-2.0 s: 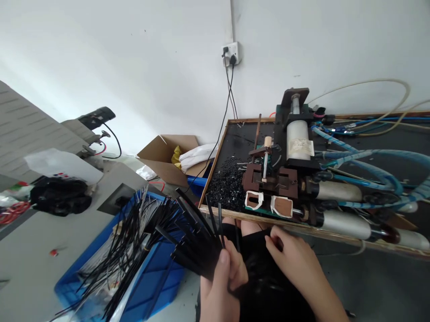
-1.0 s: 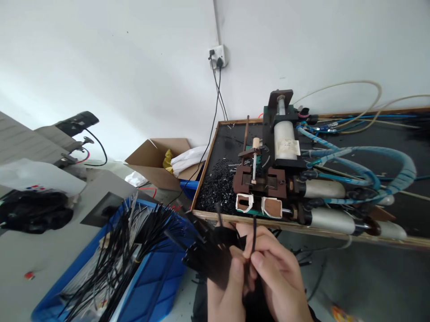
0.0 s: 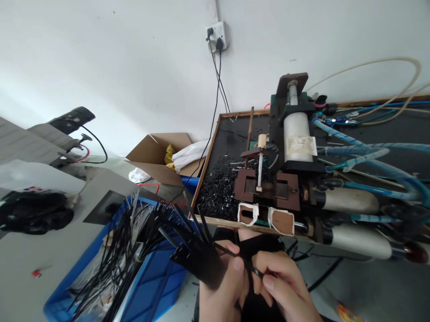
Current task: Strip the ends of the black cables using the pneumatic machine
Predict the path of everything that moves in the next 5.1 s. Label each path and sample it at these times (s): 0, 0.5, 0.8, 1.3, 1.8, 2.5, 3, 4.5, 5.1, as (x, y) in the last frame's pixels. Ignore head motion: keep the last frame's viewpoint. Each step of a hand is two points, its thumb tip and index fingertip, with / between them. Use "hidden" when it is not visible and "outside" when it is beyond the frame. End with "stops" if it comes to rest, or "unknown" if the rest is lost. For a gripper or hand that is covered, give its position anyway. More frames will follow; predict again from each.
bundle of black cables: (200, 257) (204, 255) (203, 256) (212, 256) (213, 256) (215, 256) (215, 255) (200, 266) (207, 273)
single black cable: (247, 265) (254, 237) (251, 234) (251, 234) (252, 235) (251, 237) (249, 236) (275, 249) (275, 252)
single black cable: hidden hidden hidden hidden hidden hidden hidden (216, 235) (232, 251)
left hand: (235, 255)/(235, 252) (241, 255)/(239, 266) (242, 258)/(238, 272) (245, 261)/(245, 271) (245, 264)/(246, 274) (248, 264)/(247, 273) (243, 262)/(245, 272) (228, 271)/(232, 252) (233, 281)/(241, 288)
right hand: (260, 271)/(257, 297) (252, 245)/(246, 259) (251, 246)/(246, 262) (252, 249)/(249, 266) (252, 250)/(249, 267) (251, 250)/(250, 265) (251, 248)/(248, 262) (272, 271)/(258, 290) (273, 275)/(259, 294)

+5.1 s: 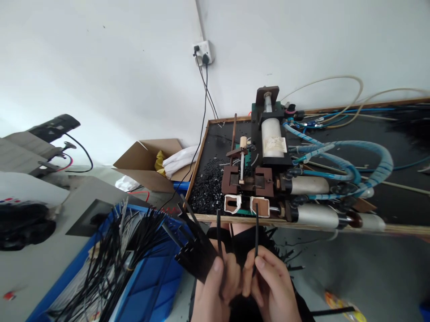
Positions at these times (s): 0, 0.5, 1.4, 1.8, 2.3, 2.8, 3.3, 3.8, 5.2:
bundle of black cables: (198, 254) (189, 260) (187, 256) (187, 269) (192, 277) (196, 269) (181, 254) (177, 242) (181, 242)
single black cable: (257, 234) (246, 220) (239, 219) (222, 228) hidden hidden hidden hidden hidden
single black cable: (219, 234) (225, 232) (230, 232) (229, 243) (235, 252) (232, 244) (240, 219) (241, 216) (240, 215)
left hand: (219, 256)/(227, 264) (218, 258)/(227, 268) (217, 252)/(220, 268) (213, 267)/(214, 286) (216, 278)/(219, 298) (216, 265)/(232, 273) (202, 245)/(216, 272) (201, 235)/(213, 262) (206, 235)/(218, 259)
right hand: (254, 252)/(244, 272) (245, 232)/(244, 250) (235, 226)/(234, 237) (223, 246)/(224, 265) (220, 254)/(219, 264) (223, 267)/(215, 275) (236, 227)/(230, 238) (240, 224)/(237, 239) (238, 222)/(239, 235)

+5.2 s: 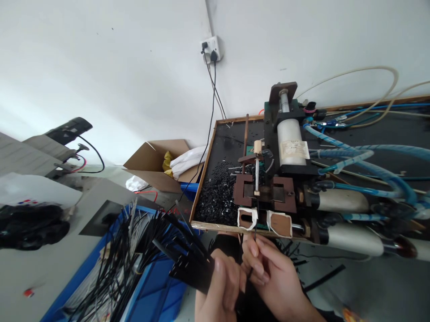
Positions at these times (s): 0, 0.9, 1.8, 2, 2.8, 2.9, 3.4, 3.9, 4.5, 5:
bundle of black cables: (191, 264) (192, 271) (206, 295) (210, 298) (205, 316) (205, 318) (207, 259) (205, 249) (204, 244) (193, 256)
single black cable: (256, 231) (255, 235) (246, 246) (256, 252) hidden hidden hidden hidden hidden hidden
single black cable: hidden hidden (223, 266) (233, 269) outside outside (245, 244) (238, 261) (233, 266) (264, 229)
left hand: (219, 257)/(233, 286) (219, 263)/(233, 295) (233, 292)/(244, 310) (238, 300)/(245, 294) unknown
right hand: (255, 240)/(256, 255) (254, 250)/(247, 269) (247, 265)/(263, 282) (248, 264)/(262, 283) outside outside (261, 259)/(248, 281) (248, 264)/(257, 288) (242, 276)/(252, 302) (268, 245)/(267, 277)

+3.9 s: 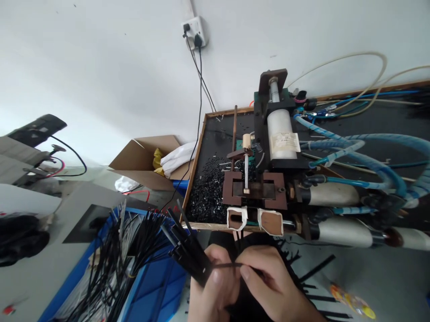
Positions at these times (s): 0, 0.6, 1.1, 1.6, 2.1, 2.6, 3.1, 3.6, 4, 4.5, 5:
bundle of black cables: (192, 256) (191, 250) (178, 266) (176, 277) (177, 285) (170, 305) (175, 314) (184, 318) (192, 320) outside (201, 314)
single black cable: (228, 265) (222, 270) (254, 230) (250, 230) (252, 233) (246, 236) (244, 247) (229, 250) (227, 245) (233, 258) hidden
left hand: (216, 265)/(227, 273) (214, 257)/(220, 279) (207, 266)/(214, 289) (205, 275)/(212, 297) (208, 282)/(217, 307) (204, 301)/outside (211, 311)/outside outside outside outside outside
right hand: (239, 267)/(248, 290) (232, 280)/(244, 305) (258, 246)/(258, 280) (249, 249)/(251, 280) (250, 249)/(255, 277) (248, 250)/(255, 275) (247, 265)/(249, 296) (233, 279)/(242, 309) (237, 262)/(246, 279) (240, 292)/(237, 302) (269, 282)/(279, 296)

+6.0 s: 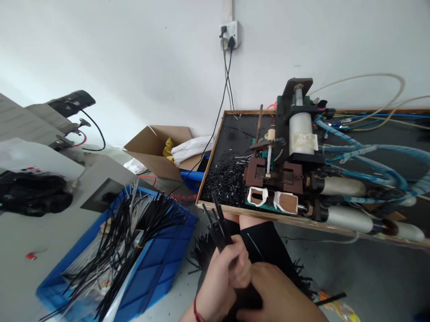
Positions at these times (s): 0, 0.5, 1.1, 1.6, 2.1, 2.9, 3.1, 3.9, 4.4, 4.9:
bundle of black cables: (222, 236) (193, 235) (243, 257) (222, 241) (234, 233) (222, 222) (212, 216) (200, 219) (198, 221) (198, 223)
single black cable: hidden hidden hidden hidden (252, 218) (270, 218) (270, 212) (265, 206) stops
left hand: (244, 243)/(237, 261) (214, 231)/(213, 250) (251, 286)/(252, 280) (235, 252)/(245, 272) (253, 244)/(252, 233) (238, 225)/(244, 226) (230, 218)/(237, 230) (220, 225)/(233, 234) (221, 227)/(234, 238) (222, 230)/(233, 234)
right hand: (238, 312)/(234, 294) (277, 318)/(268, 313) outside (287, 273)/(259, 239) (247, 234)/(241, 240) (263, 226)/(249, 224) (266, 220)/(252, 233) (266, 211)/(267, 230) (266, 209)/(270, 229) (263, 213)/(264, 232)

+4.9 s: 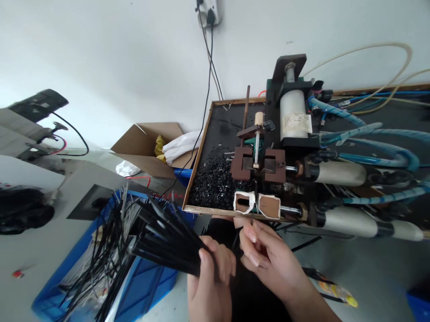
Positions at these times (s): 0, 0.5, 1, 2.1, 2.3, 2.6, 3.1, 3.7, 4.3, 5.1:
bundle of black cables: (173, 243) (198, 261) (201, 250) (179, 241) (178, 241) (184, 241) (186, 238) (189, 239) (192, 253) (207, 255)
single black cable: (253, 216) (233, 226) hidden hidden hidden hidden hidden hidden hidden hidden
single black cable: hidden (223, 242) (238, 239) (248, 227) (249, 223) (253, 218) (252, 216) (254, 216) (254, 225) hidden
left hand: (203, 248)/(217, 251) (228, 268)/(236, 262) (230, 261)/(228, 252) (207, 239)/(218, 252) (209, 238)/(219, 251) (218, 241)/(230, 259) (219, 242)/(233, 261) (222, 242)/(235, 261) (221, 255)/(236, 263) (237, 265)/(235, 249)
right hand: (251, 224)/(253, 246) (236, 238)/(247, 249) (236, 259)/(233, 270) (247, 235)/(236, 246) (240, 248)/(232, 251) (251, 232)/(248, 248) (252, 228)/(249, 238) (252, 229)/(249, 235) (254, 238)/(246, 252) (245, 261)/(235, 266)

